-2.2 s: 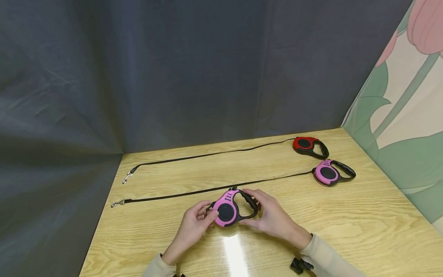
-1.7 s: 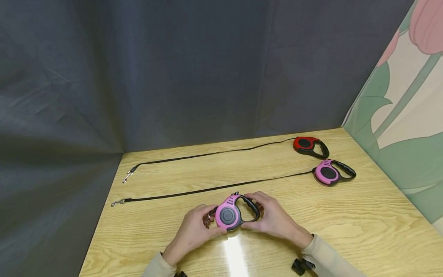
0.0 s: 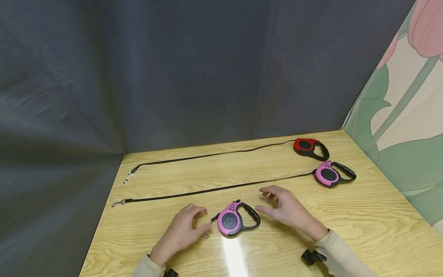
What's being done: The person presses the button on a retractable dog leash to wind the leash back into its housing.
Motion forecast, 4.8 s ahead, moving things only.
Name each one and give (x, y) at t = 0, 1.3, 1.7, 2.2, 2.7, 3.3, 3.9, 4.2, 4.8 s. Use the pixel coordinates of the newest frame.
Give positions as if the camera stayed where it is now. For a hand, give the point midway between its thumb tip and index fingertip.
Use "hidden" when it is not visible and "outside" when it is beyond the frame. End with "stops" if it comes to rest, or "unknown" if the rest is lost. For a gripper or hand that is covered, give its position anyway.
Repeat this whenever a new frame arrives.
left hand: (215, 218) (190, 203) (180, 202) (171, 200) (159, 199) (148, 199) (139, 200) (138, 200) (130, 201)
right hand: (263, 200) (291, 185) (300, 182) (311, 180) (321, 176) (334, 172) (349, 167) (348, 166) (345, 167)

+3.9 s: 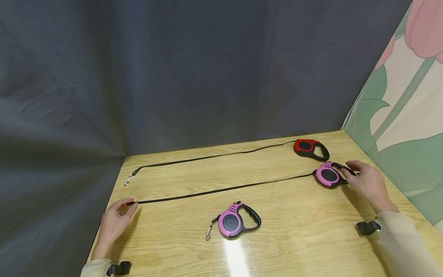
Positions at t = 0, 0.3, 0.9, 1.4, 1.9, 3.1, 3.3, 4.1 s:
left hand: (140, 202) (139, 202) (131, 203) (128, 206) (129, 207) (131, 212) (130, 213) (127, 210)

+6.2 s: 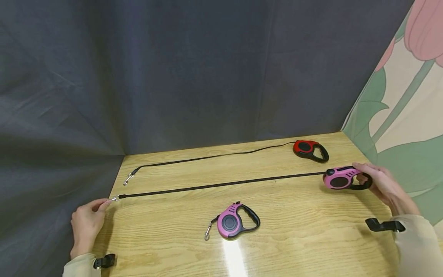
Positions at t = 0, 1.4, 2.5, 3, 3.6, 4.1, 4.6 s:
pink retractable dog leash: (343, 178) (331, 179) (324, 180) (321, 180) (320, 180) stops
left hand: (111, 201) (113, 202) (116, 202) (118, 202) (121, 202) stops

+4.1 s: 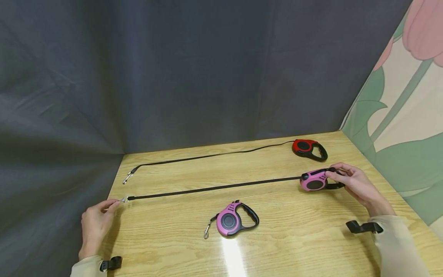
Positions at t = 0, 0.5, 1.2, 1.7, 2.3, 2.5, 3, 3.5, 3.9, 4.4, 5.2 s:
pink retractable dog leash: (318, 180) (316, 181) (313, 182) (310, 183) (307, 183) (307, 183) (305, 184) (304, 183) (302, 184) (300, 184) (296, 185)
left hand: (122, 202) (124, 201) (126, 201) (128, 201) (130, 200) (130, 200) (130, 201) (132, 201) (133, 201) (134, 201) (137, 201)
right hand: (333, 173) (331, 173) (329, 175) (326, 175) (322, 175) (322, 175) (321, 176) (319, 175) (317, 176) (315, 176) (310, 177)

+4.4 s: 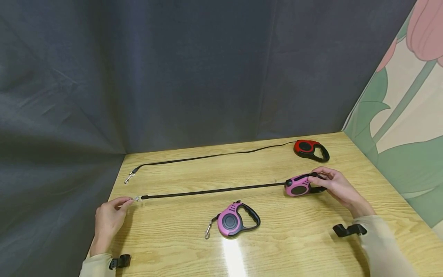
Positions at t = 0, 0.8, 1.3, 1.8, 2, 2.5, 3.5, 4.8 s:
pink retractable dog leash: (301, 185) (297, 186) (294, 187) (291, 188) (290, 188) (287, 189) (283, 189) (279, 189)
left hand: (135, 200) (138, 200) (143, 201) (145, 200) (146, 201) (147, 201) (154, 200) (162, 201)
right hand: (316, 177) (311, 178) (307, 180) (304, 181) (303, 181) (300, 182) (295, 183) (291, 182)

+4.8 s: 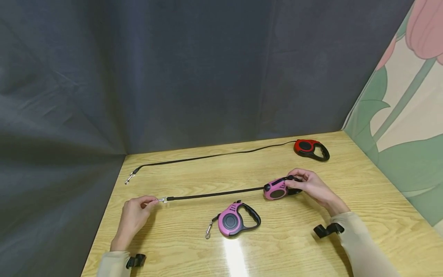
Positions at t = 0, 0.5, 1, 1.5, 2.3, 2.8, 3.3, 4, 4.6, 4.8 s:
pink retractable dog leash: (280, 189) (278, 188) (276, 188) (273, 187) (272, 186) (269, 187) (268, 187) (266, 187) (262, 188) (261, 188)
left hand: (162, 201) (166, 200) (167, 200) (172, 200) (175, 199) (176, 198) (179, 198) (181, 199) (186, 200) (187, 200)
right hand: (291, 182) (290, 181) (288, 181) (285, 180) (283, 180) (281, 180) (279, 179) (277, 180) (272, 181) (271, 181)

